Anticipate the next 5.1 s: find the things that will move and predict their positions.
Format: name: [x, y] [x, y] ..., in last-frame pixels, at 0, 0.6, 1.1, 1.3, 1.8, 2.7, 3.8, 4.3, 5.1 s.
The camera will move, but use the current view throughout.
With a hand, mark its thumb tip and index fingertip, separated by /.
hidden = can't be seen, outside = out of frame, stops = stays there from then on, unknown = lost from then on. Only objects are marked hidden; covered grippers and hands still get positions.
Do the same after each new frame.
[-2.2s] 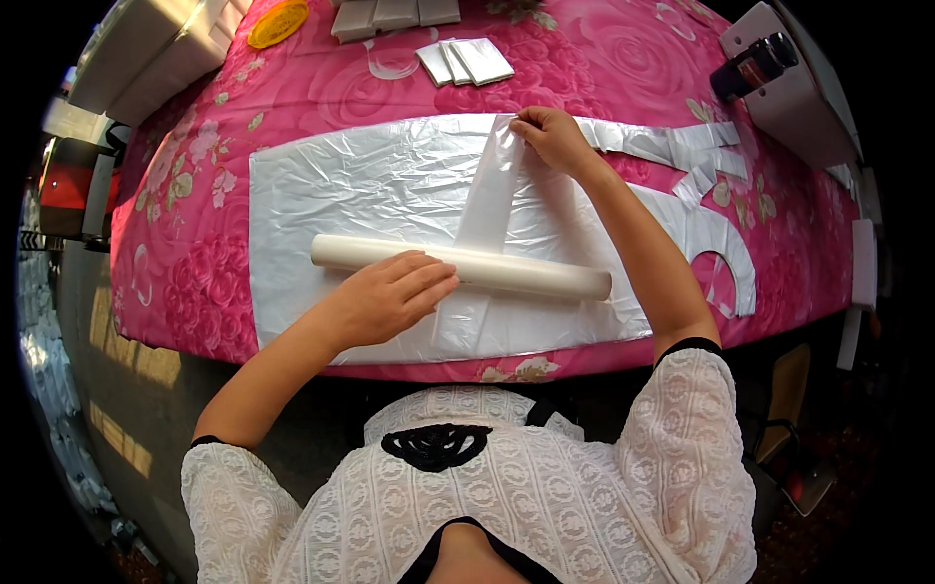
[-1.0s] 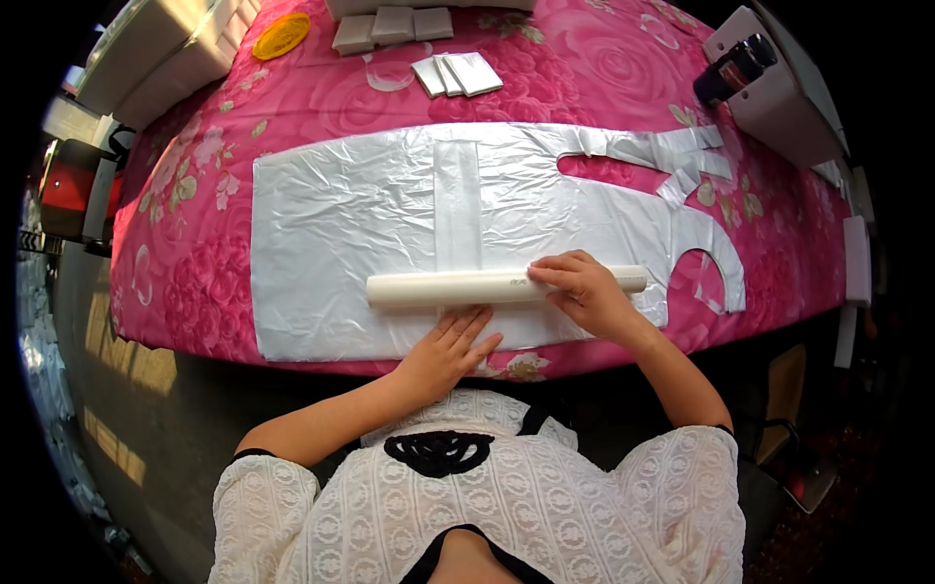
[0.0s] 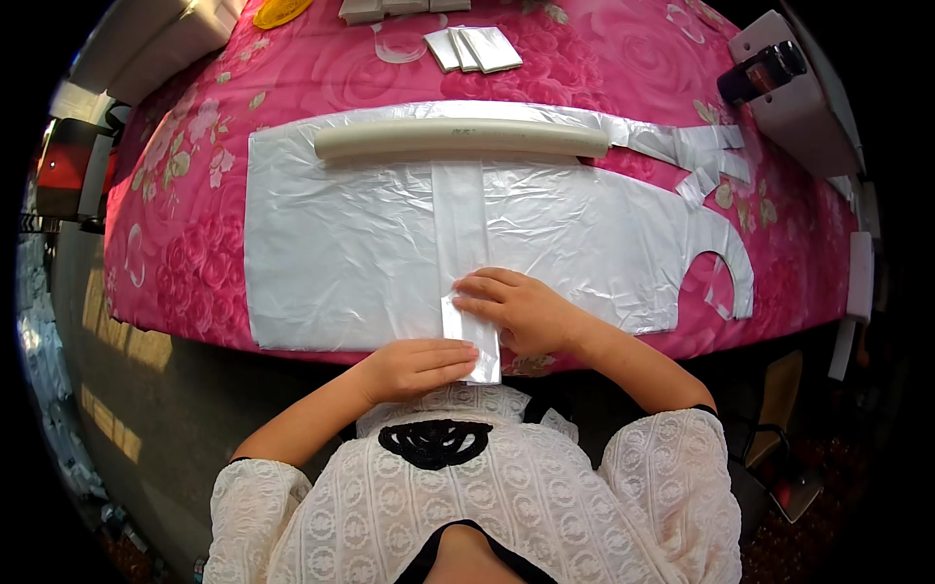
thin white plastic apron: [463, 263] [467, 273] [465, 221] [463, 220] [458, 221] [459, 276] [459, 241] [446, 248] [369, 301]
left hand: [448, 377]/[470, 360] [443, 305]/[451, 268] [482, 318]/[461, 249] [478, 313]/[460, 247] [449, 284]/[453, 267] [439, 320]/[448, 281] [493, 295]/[447, 215] [418, 310]/[412, 275] [362, 349]/[363, 331]
right hand: [499, 323]/[460, 300] [492, 282]/[482, 270] [482, 236]/[493, 253] [483, 250]/[492, 232] [496, 243]/[467, 218] [486, 292]/[480, 283] [469, 255]/[486, 265] [452, 271]/[449, 217] [398, 286]/[397, 279]

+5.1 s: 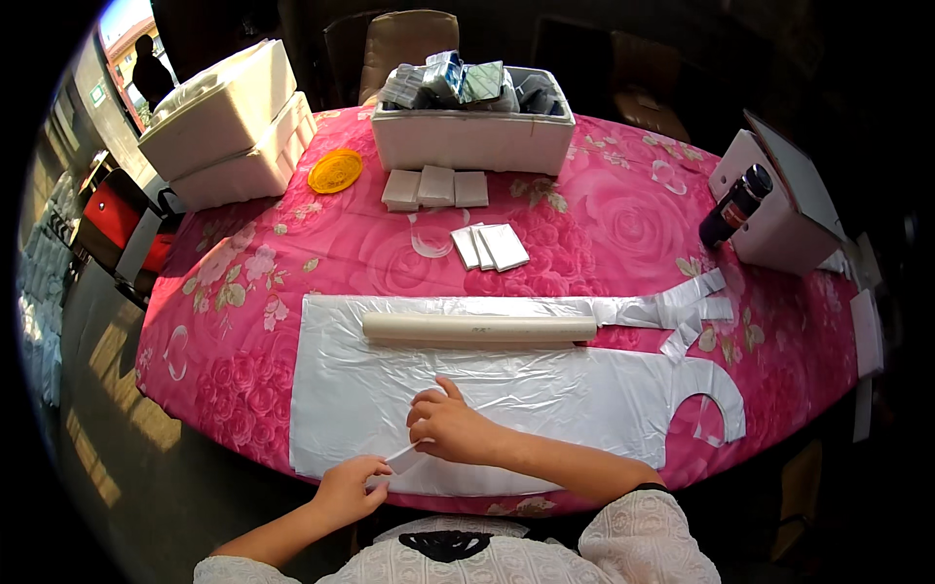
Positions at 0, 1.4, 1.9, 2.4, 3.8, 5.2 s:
white plastic pipe: [479, 328] [483, 400] [516, 407] [541, 417] [562, 422] [565, 424]
thin white plastic apron: [400, 454] [511, 239] stops
thin white plastic apron: [482, 387] [482, 387] [521, 387] [558, 402] [507, 389] [499, 381]
left hand: [387, 489]/[388, 475] [487, 459]/[482, 403] [526, 464]/[521, 406] [553, 457]/[551, 431] [530, 441]/[537, 400] [542, 445]/[538, 397]
right hand: [422, 444]/[422, 439] [554, 441]/[557, 405] [718, 386]/[721, 378] [566, 461]/[570, 447] [555, 528]/[563, 527] [764, 277]/[754, 269]

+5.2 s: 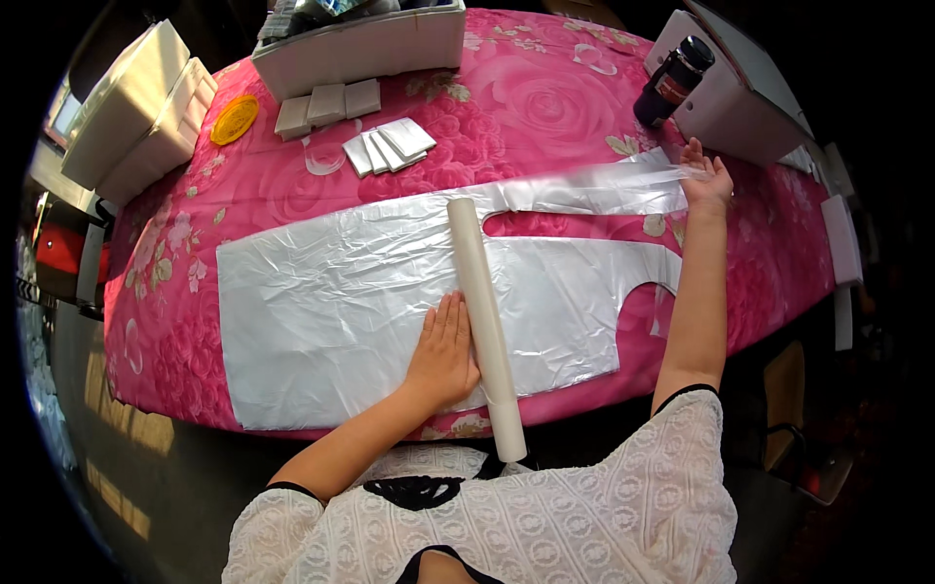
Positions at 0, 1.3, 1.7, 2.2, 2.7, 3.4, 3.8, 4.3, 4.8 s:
white plastic pipe: [484, 324] [484, 324] [484, 324] [485, 330] [358, 361] [360, 347] [368, 344] [292, 356] [256, 363]
thin white plastic apron: [438, 292] [408, 293] [388, 305] [388, 305] [359, 318] [356, 310] [360, 307] [304, 317] [261, 321]
left hand: [475, 354]/[461, 302] [326, 309]/[321, 299] [261, 351]/[256, 341] [282, 365]/[279, 350] [282, 382]/[275, 361] [290, 333]/[292, 334] [284, 393]/[285, 390] [256, 416]/[248, 395] [287, 446]/[277, 438]
right hand: [716, 158]/[704, 150] [719, 133]/[681, 129] [492, 326]/[482, 296] [496, 383]/[479, 339] [370, 438]/[349, 401] [404, 399]/[382, 352] [399, 401]/[375, 354] [296, 420]/[270, 389] [237, 373]/[213, 342]

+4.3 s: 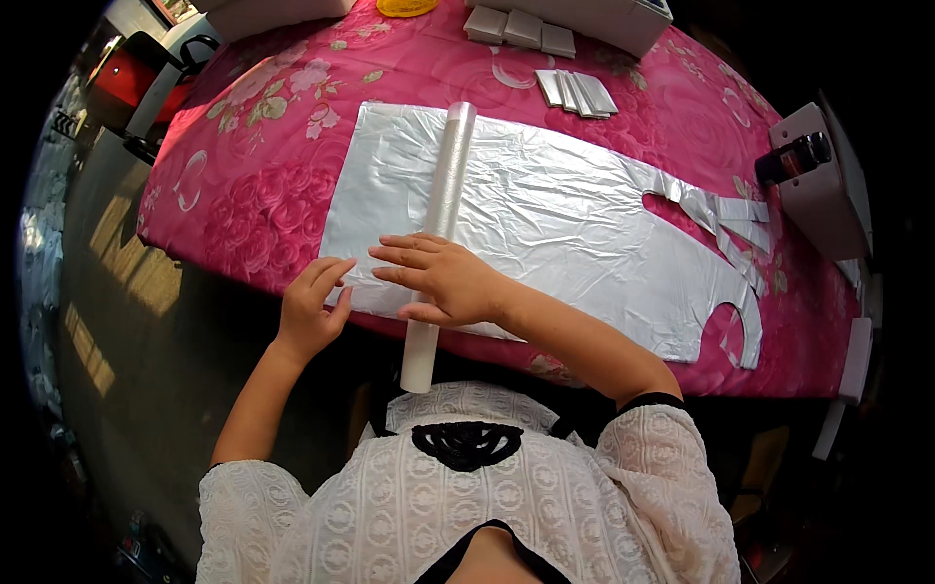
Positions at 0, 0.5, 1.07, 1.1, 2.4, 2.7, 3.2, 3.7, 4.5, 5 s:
white plastic pipe: [437, 238] [356, 234] [475, 189] [488, 195] [460, 288] [455, 291] [429, 328] [511, 269] [555, 262] [611, 252]
thin white plastic apron: [441, 207] [368, 198] [482, 169] [492, 170] [470, 266] [465, 271] [589, 227] [528, 235] [531, 236] [527, 254]
left hand: [345, 293]/[351, 265] [355, 338]/[340, 326] [445, 335]/[438, 311] [455, 338]/[452, 317] [413, 356]/[420, 354] [413, 358]/[419, 355] [369, 391]/[376, 377] [446, 275]/[465, 237] [519, 388]/[530, 324] [499, 371]/[534, 319]
right hand: [410, 309]/[388, 266] [330, 239]/[315, 196] [466, 142]/[472, 130] [483, 142]/[482, 131] [561, 188]/[554, 192] [540, 195]/[536, 202] [675, 184]/[670, 189] [605, 167]/[601, 169] [557, 279]/[552, 239] [619, 276]/[619, 239]

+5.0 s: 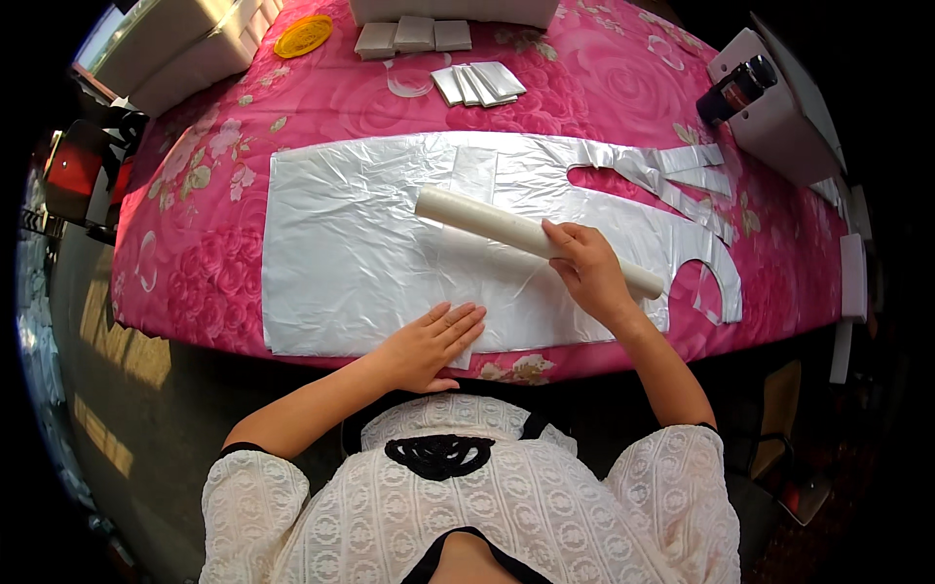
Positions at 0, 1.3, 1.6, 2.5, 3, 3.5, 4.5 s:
white plastic pipe: [541, 241] [473, 220] [461, 175] stops
thin white plastic apron: [465, 260] [464, 266] [466, 263] [464, 277] [463, 281] [461, 234] [460, 240]
left hand: [459, 383]/[480, 325] [477, 374]/[497, 344] [476, 375]/[500, 347] [456, 372]/[477, 357] [447, 333]/[462, 299] [431, 269]/[423, 238] [462, 312]/[458, 274]
right hand: [559, 262]/[547, 226] [484, 232]/[455, 206] [471, 183]/[446, 154] [498, 318]/[469, 293] [495, 312]/[472, 292] [482, 257]/[486, 267] [483, 275]/[467, 241]

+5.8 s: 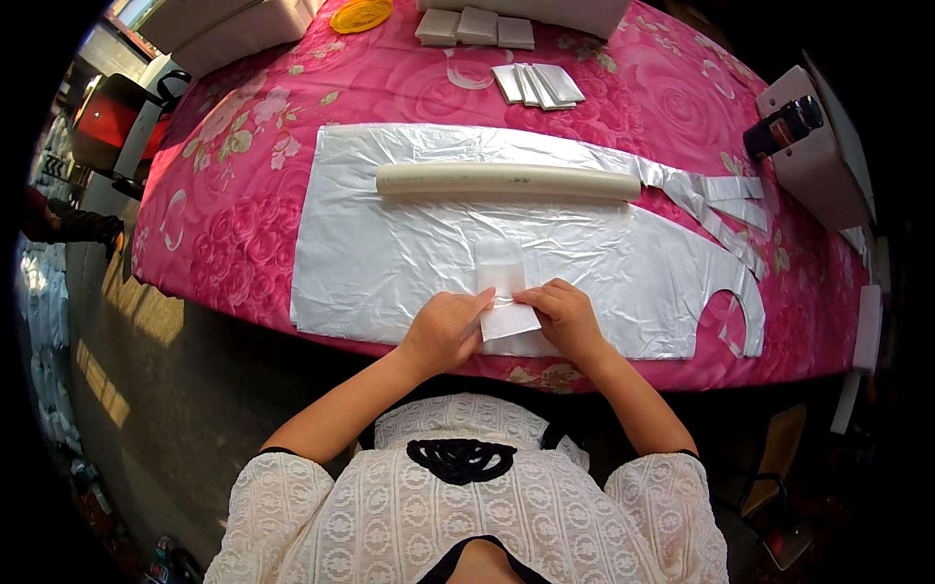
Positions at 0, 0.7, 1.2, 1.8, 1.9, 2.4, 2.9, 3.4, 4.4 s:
thin white plastic apron: [504, 296] [496, 270] [503, 269] [496, 266] [495, 266] [514, 253] [427, 372] [567, 86] [567, 82]
left hand: [477, 328]/[490, 289] [482, 286]/[460, 231] [530, 318]/[503, 240] [482, 348]/[494, 298] [468, 349]/[480, 300] [450, 355]/[454, 343] [411, 375]/[415, 370] [478, 105]/[474, 100] [574, 90]/[559, 88]
right hand: [529, 307]/[520, 296] [512, 273]/[523, 282] [511, 277]/[527, 284] [517, 294]/[536, 292] [517, 294]/[535, 292] [485, 276]/[493, 240] [431, 353]/[419, 333] [589, 89]/[587, 88] [576, 100]/[583, 78]

